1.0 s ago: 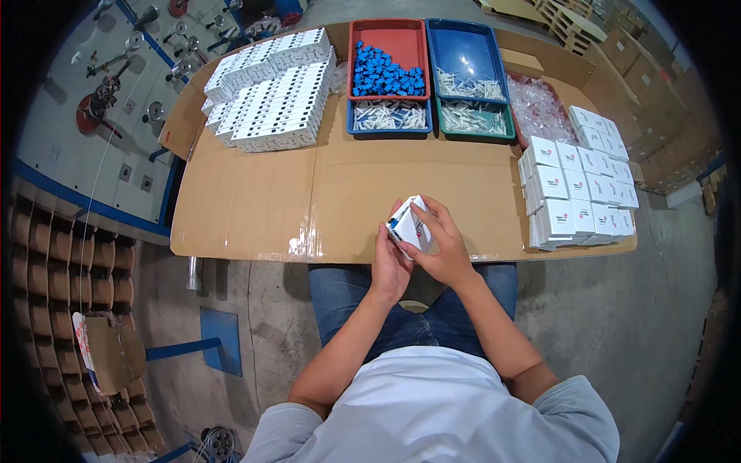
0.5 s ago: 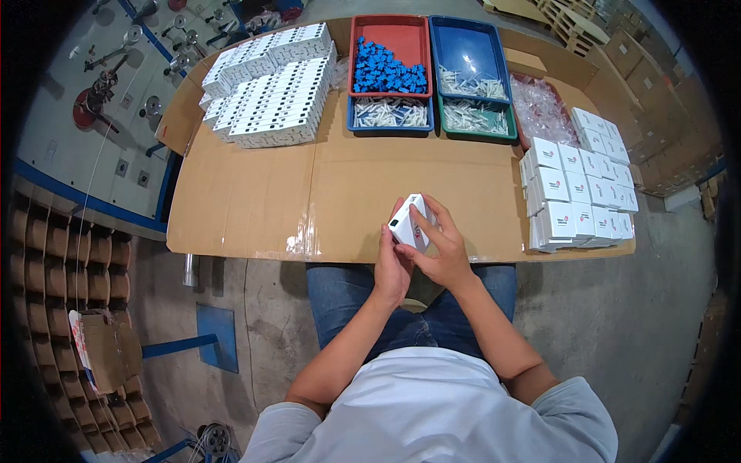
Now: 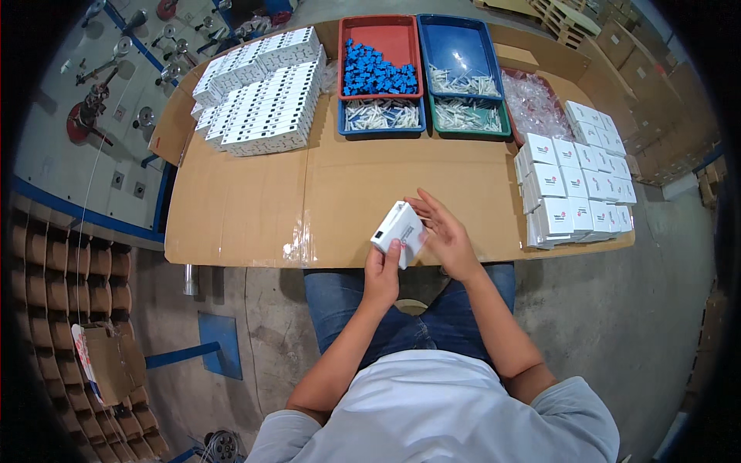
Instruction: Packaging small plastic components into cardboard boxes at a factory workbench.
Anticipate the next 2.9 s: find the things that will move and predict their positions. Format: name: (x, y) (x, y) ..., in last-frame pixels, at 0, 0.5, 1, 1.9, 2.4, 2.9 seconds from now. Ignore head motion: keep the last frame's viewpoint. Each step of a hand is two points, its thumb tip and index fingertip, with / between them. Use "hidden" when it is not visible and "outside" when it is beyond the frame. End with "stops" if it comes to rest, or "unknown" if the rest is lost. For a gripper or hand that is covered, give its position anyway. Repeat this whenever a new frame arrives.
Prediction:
small white cardboard box: (398, 233) (423, 244) (399, 233) (361, 155) (244, 77) (248, 74)
left hand: (395, 242)/(393, 223) (429, 260)/(426, 234) (380, 237)/(379, 222) (287, 215)/(269, 205) (296, 219)/(276, 209) (299, 218)/(278, 208)
right hand: (412, 236)/(406, 206) (449, 192)/(431, 223) (415, 241)/(415, 229) (372, 159)/(373, 145) (246, 77)/(254, 66) (240, 82)/(247, 73)

